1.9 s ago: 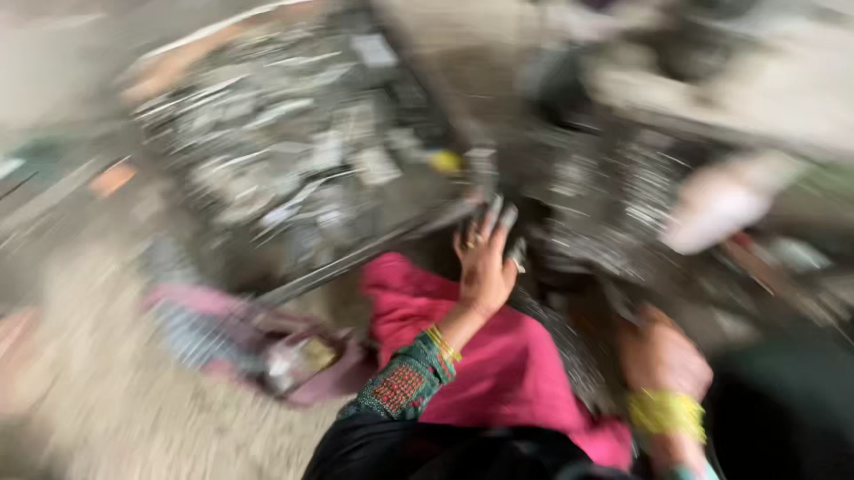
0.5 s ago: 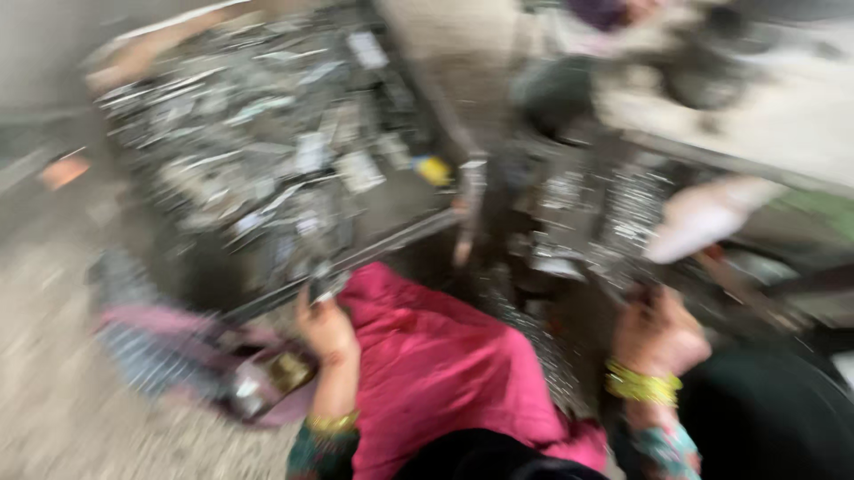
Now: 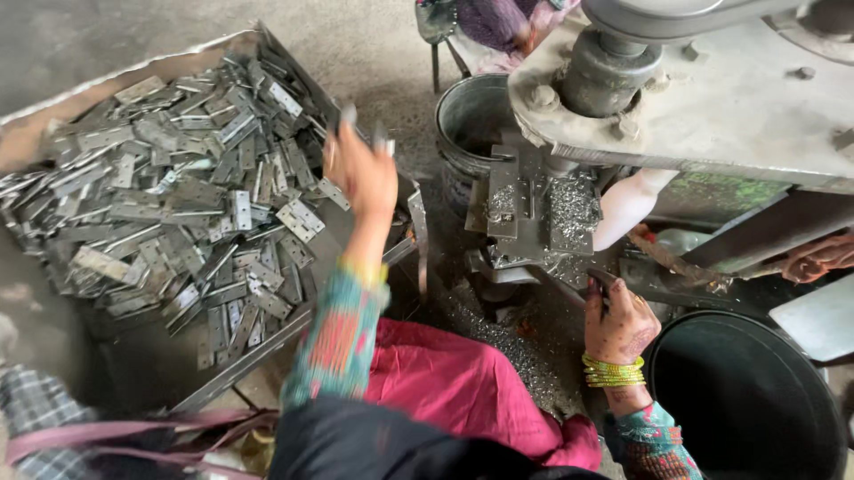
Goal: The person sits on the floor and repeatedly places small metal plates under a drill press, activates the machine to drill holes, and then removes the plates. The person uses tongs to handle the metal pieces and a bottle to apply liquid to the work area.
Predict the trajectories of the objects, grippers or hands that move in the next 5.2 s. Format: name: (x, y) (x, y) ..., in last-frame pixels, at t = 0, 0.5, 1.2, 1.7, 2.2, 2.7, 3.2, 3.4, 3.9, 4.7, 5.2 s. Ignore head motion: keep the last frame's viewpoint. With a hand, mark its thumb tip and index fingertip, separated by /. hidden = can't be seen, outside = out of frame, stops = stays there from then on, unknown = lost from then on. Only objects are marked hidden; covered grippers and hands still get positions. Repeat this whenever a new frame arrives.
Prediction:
small steel hinge plate: hidden hidden hidden hidden hidden hidden hidden hidden hidden (340, 236) (319, 250)
left hand: (380, 141)/(347, 119) (395, 131)/(360, 108) (355, 64)/(318, 69) (387, 123)/(350, 108) (392, 126)/(344, 112) (391, 127)/(346, 113) (396, 124)/(345, 110) (396, 119)/(347, 108) (367, 234)/(347, 209) (341, 254)/(326, 232) (325, 276)/(307, 257)
right hand: (593, 285)/(601, 278) (602, 285)/(611, 277) (613, 273)/(619, 276) (616, 270)/(619, 267) (611, 266)/(613, 261) (612, 266)/(613, 258) (618, 267)/(621, 254) (625, 267)/(623, 256) (629, 266)/(624, 252) (623, 263)/(618, 257) (621, 266)/(612, 256)

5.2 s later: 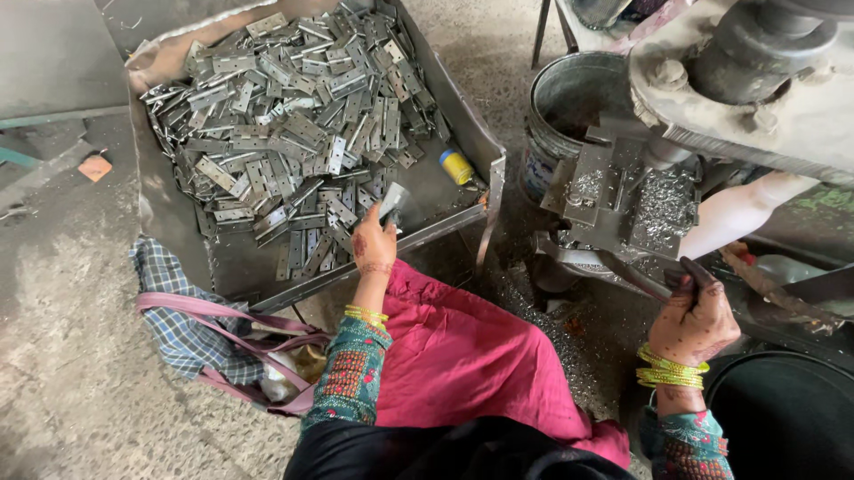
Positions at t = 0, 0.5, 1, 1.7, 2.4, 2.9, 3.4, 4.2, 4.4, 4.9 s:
left hand: (392, 226)/(379, 205) (382, 222)/(372, 201) (388, 224)/(381, 204) (400, 236)/(396, 213) (402, 249)/(409, 226) (408, 250)/(411, 234) (409, 249)/(412, 231) (410, 237)/(393, 214) (272, 89)/(265, 91) (495, 131)/(516, 99)

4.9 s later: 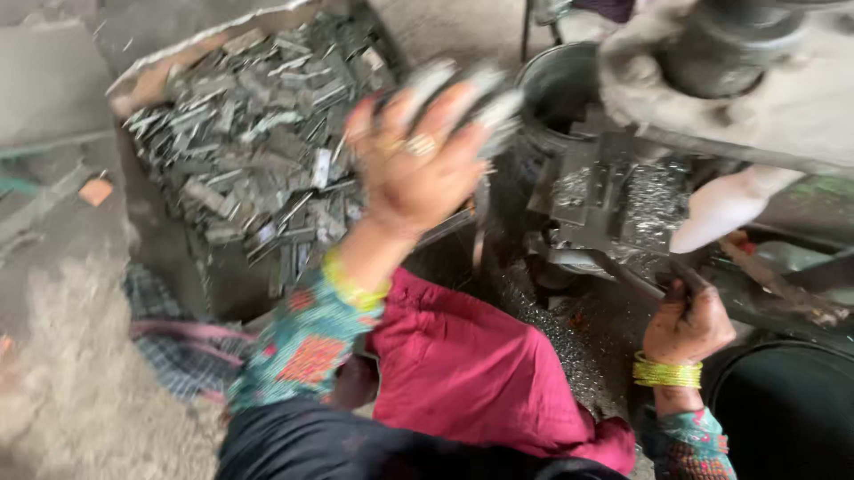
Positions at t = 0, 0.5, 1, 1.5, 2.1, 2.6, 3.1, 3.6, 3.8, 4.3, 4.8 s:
bent metal drill press lever: (627, 276) (619, 273) (626, 273) (625, 273) (624, 267) (638, 278) (642, 279) (647, 283) (637, 275) (632, 268) (628, 284)
left hand: (461, 140)/(477, 107) (302, 90)/(252, 50) (403, 260)/(399, 230) (406, 260)/(397, 228) (406, 258)/(398, 227) (413, 264)/(402, 229) (415, 257)/(397, 224) outside (344, 153)/(324, 116) (405, 261)/(399, 229) (389, 250)/(399, 231)
right hand: (684, 280)/(680, 273) (685, 276)/(682, 270) (681, 273)/(680, 268) (687, 272)/(685, 270) (682, 273)/(682, 267) (713, 298)/(711, 293) (720, 283)/(718, 283) (724, 280)/(720, 279) (723, 277)/(717, 275) (693, 274)/(687, 276) (679, 298)/(676, 293)

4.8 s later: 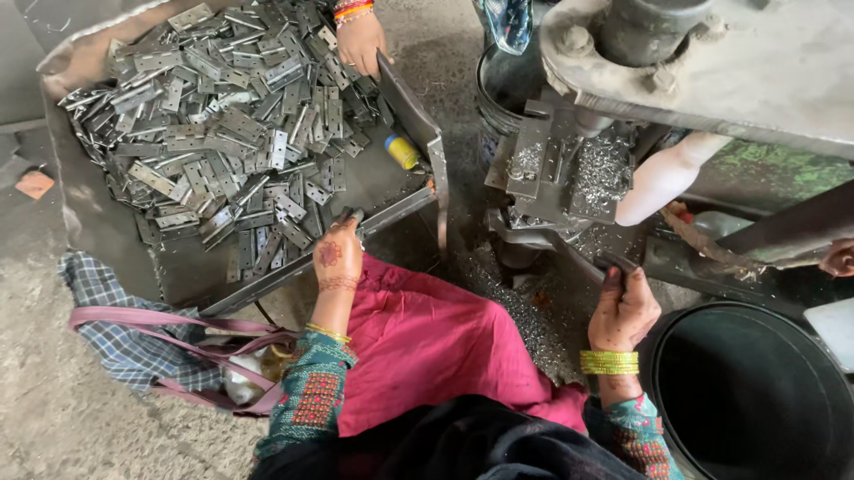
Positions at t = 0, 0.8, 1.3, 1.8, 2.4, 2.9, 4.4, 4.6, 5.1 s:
bent metal drill press lever: (571, 256) (558, 262) (559, 270) (561, 273) (560, 270) (559, 270) (556, 277) (558, 281) (563, 293)
left hand: (350, 231)/(359, 213) (334, 244)/(338, 227) (336, 251)/(342, 223) (339, 251)/(344, 224) (342, 251)/(345, 224) (344, 253)/(345, 225) (537, 242)/(556, 217) (541, 243)/(561, 220) (556, 255)/(580, 236)
right hand: (615, 267)/(614, 263) (583, 300)/(591, 285) (580, 306)/(587, 288) (581, 308)/(588, 287) (581, 309)/(586, 292) (580, 311)/(586, 290) (573, 311)/(580, 294) (573, 309)/(580, 297) (571, 315)/(579, 300)

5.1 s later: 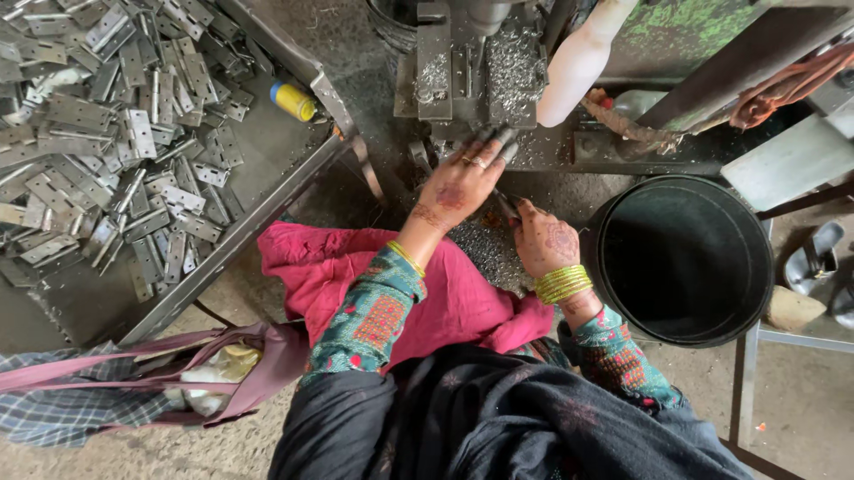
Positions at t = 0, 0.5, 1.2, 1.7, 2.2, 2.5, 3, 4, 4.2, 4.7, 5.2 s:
bent metal drill press lever: (504, 204) (496, 195) (495, 218) (493, 222) (495, 220) (497, 204) (500, 176) (519, 161) (519, 161) (521, 182) (502, 199)
small bunch of steel hinge plates: hidden hidden hidden hidden hidden hidden hidden (390, 230) (406, 218) (464, 134) (446, 83)
left hand: (488, 167)/(506, 140) (395, 135)/(391, 108) (471, 96)/(461, 76) (465, 99)/(457, 85) (463, 79)/(458, 61) (463, 99)/(453, 72) (244, 141)/(197, 138) (388, 229)/(386, 204) (397, 217)/(408, 196) (482, 154)/(482, 122) (458, 109)/(457, 99)
right hand: (516, 224)/(521, 206) (513, 225)/(515, 203) (501, 247)/(514, 226) (495, 247)/(511, 232) (498, 247)/(514, 230) (510, 237)/(531, 219) (520, 173)/(535, 167) (406, 238)/(400, 226) (426, 221)/(432, 199) (527, 198)/(533, 189) (513, 231)/(529, 222)

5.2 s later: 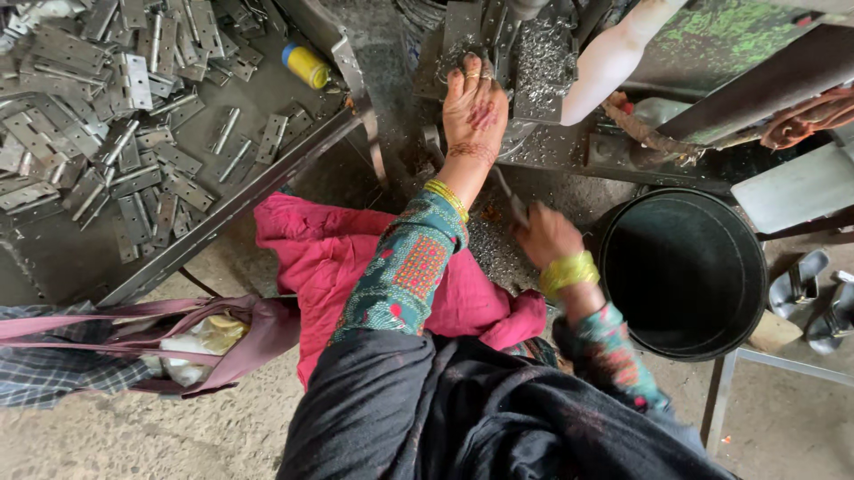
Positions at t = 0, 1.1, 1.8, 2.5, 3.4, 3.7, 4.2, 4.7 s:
bent metal drill press lever: (508, 193) (507, 200) (504, 208) (499, 212) (507, 190) (507, 188) (505, 188) (499, 212)
small bunch of steel hinge plates: (467, 64) (470, 51) (469, 43) (469, 41) (466, 43) (461, 74) (466, 77) (467, 55)
left hand: (476, 93)/(475, 82) (489, 76)/(486, 68) (487, 74)/(488, 44) (485, 77)/(488, 46) (492, 94)/(483, 66) (489, 118)/(498, 84) (483, 107)/(480, 93) (484, 81)/(482, 52)
right hand: (517, 227)/(533, 219) (514, 227)/(531, 226) (514, 237)/(529, 231) (502, 242)/(518, 238) (517, 220)/(533, 210) (516, 207)/(530, 202) (515, 215)/(528, 205) (497, 237)/(515, 231)

